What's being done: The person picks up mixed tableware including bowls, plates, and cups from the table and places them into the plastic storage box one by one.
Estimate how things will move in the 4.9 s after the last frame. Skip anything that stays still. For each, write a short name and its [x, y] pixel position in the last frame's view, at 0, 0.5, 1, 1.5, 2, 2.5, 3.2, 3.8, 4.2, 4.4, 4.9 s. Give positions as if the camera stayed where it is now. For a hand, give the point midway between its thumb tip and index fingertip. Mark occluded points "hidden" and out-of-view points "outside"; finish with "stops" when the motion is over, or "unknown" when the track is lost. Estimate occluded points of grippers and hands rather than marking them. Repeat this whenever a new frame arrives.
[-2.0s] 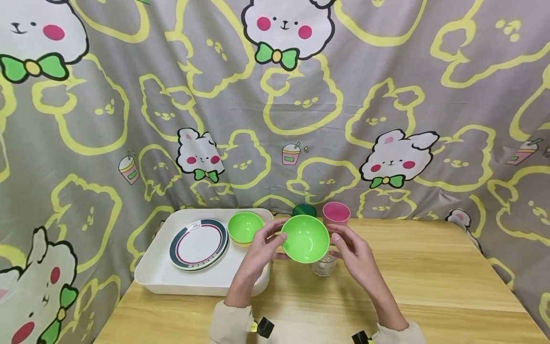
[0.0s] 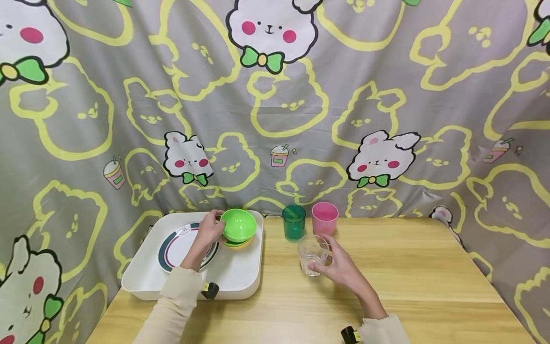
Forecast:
clear plastic cup: [313, 255] [318, 256] [317, 256] [314, 254] [318, 248] [317, 241] [316, 232] [316, 235] [313, 241] [308, 243] [301, 246]
left hand: [222, 220] [220, 227] [220, 220] [228, 212] [248, 216] [269, 223] [292, 224] [310, 232] [313, 237] [310, 238] [305, 242]
right hand: [314, 250] [315, 251] [315, 251] [315, 251] [322, 244] [324, 237] [328, 227] [327, 232] [324, 238] [321, 239] [316, 240]

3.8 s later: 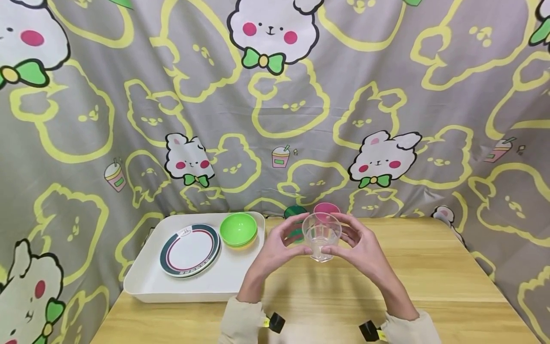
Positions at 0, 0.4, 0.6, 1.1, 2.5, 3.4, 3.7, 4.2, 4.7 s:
clear plastic cup: [321, 236] [318, 243] [313, 245] [306, 247] [250, 250] [235, 265] stops
left hand: [312, 232] [315, 237] [312, 239] [308, 242] [243, 246] [230, 260] [229, 265] [229, 264] [226, 258]
right hand: [329, 232] [327, 239] [323, 240] [318, 241] [330, 213] stops

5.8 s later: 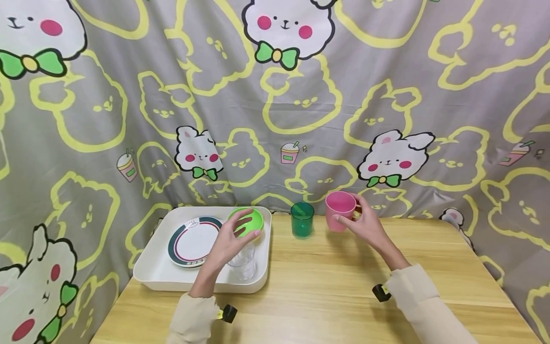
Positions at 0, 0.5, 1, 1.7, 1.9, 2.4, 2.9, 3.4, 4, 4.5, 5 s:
pink plastic cup: [340, 210] [340, 210] [341, 210] [331, 220] [326, 223] [313, 231] [302, 234] [275, 227] [243, 237] [240, 244] [242, 246]
left hand: [256, 222] [264, 210] [279, 207] [301, 212] [306, 216] [306, 224] [296, 230] [268, 223] [233, 233] [229, 243] [229, 246]
right hand: [344, 206] [345, 204] [346, 205] [336, 217] [331, 221] [318, 229] [306, 231] [308, 218] [314, 213] [315, 213] [309, 214]

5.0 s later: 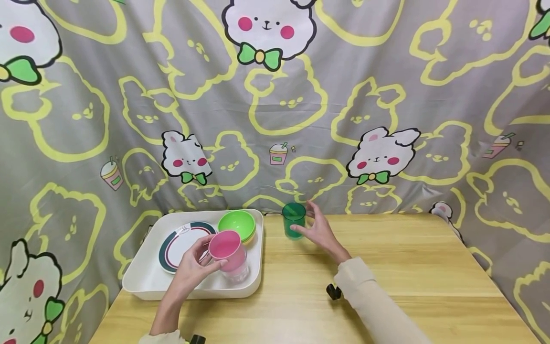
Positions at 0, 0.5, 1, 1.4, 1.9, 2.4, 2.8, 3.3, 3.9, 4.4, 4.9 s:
pink plastic cup: [228, 251] [227, 250] [220, 265] stops
dark green translucent cup: [294, 220] [293, 219] [298, 223] [307, 225] [309, 226] [316, 229] [316, 234] [313, 240] [287, 258] [277, 269] [250, 245]
left hand: [220, 251] [219, 251] [220, 237] [234, 220] [252, 211] [267, 208] [286, 210] [300, 212] [299, 219] [286, 223] [249, 219]
right hand: [300, 214] [297, 217] [301, 218] [309, 218] [315, 215] [323, 211] [326, 212] [324, 217] [312, 224] [303, 227] [311, 230]

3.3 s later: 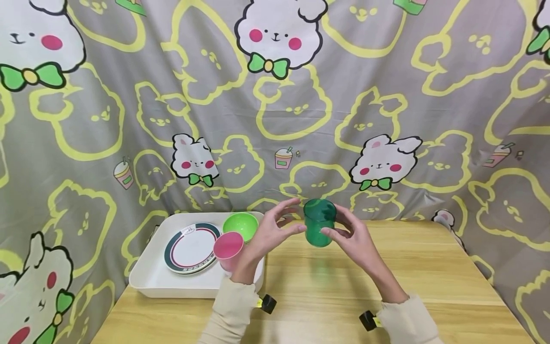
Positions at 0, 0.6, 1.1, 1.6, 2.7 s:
dark green translucent cup: [320, 222] [307, 230] [295, 232] [263, 229] [227, 239]
left hand: [303, 214] [303, 221] [291, 223] [255, 220] [220, 236]
right hand: [327, 219] [315, 226] [306, 228] [315, 231] [344, 240]

